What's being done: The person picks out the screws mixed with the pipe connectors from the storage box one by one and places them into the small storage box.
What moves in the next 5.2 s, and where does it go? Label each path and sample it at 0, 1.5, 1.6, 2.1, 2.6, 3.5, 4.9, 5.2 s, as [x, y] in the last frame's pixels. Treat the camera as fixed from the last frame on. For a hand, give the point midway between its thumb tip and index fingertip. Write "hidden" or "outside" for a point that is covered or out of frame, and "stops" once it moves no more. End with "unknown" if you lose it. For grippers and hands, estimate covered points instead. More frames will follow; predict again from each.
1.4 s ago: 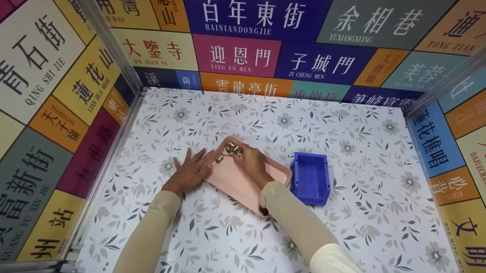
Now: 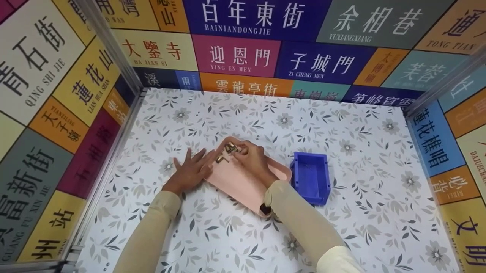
small dark screw: [236, 152] [273, 134] [277, 134] [297, 138] [311, 142] [320, 151] [309, 167] [309, 167]
right hand: [239, 145] [277, 130] [281, 130] [299, 133] [312, 138] [322, 148] stops

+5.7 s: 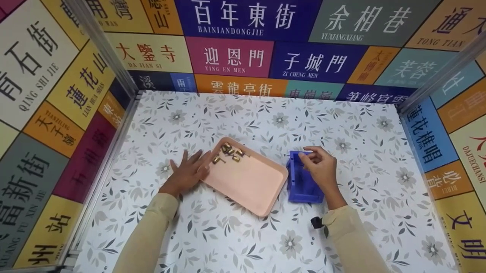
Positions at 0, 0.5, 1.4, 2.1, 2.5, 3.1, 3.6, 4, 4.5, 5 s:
right hand: [305, 148] [281, 142] [248, 140] [237, 144] [233, 146] [230, 147] [230, 149] [232, 151] stops

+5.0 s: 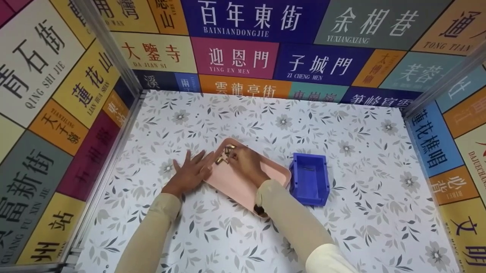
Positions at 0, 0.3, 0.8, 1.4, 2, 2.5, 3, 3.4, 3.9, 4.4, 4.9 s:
small dark screw: hidden hidden hidden [230, 155] [231, 154] [238, 147] [258, 139] [287, 135] [304, 141] [315, 149] [312, 153]
right hand: [236, 155] [235, 154] [233, 154] [234, 154] [235, 152] [242, 146] [264, 139] [291, 133] [308, 139] [318, 147] [317, 151]

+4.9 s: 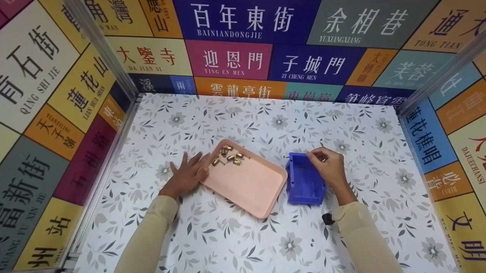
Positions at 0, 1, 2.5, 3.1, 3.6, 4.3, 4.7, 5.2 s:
small dark screw: [308, 152] [307, 153] hidden hidden [298, 172] stops
right hand: [313, 150] [313, 151] [296, 147] [265, 144] [256, 145] [249, 148] [248, 149] [247, 152]

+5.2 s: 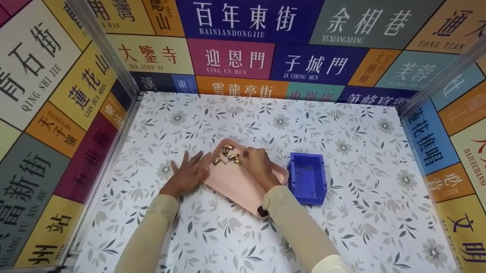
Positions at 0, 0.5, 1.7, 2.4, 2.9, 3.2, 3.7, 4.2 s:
small dark screw: hidden [244, 157] [241, 156] [239, 151] [246, 147] [255, 145] [272, 141] [290, 143]
right hand: [248, 151] [246, 154] [243, 156] [244, 150] [252, 145] [258, 144] [276, 140] [295, 142]

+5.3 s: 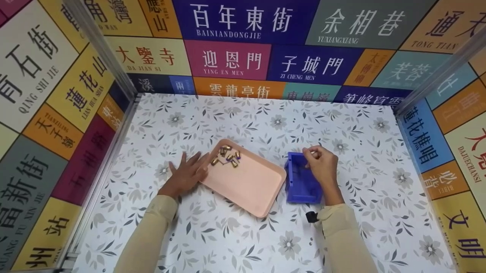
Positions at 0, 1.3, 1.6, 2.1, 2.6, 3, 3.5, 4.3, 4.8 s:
small dark screw: [305, 151] [303, 153] [301, 166] stops
right hand: [309, 147] [308, 150] [308, 150] [301, 149] [282, 150] [270, 148] [260, 146] [246, 149] [241, 148]

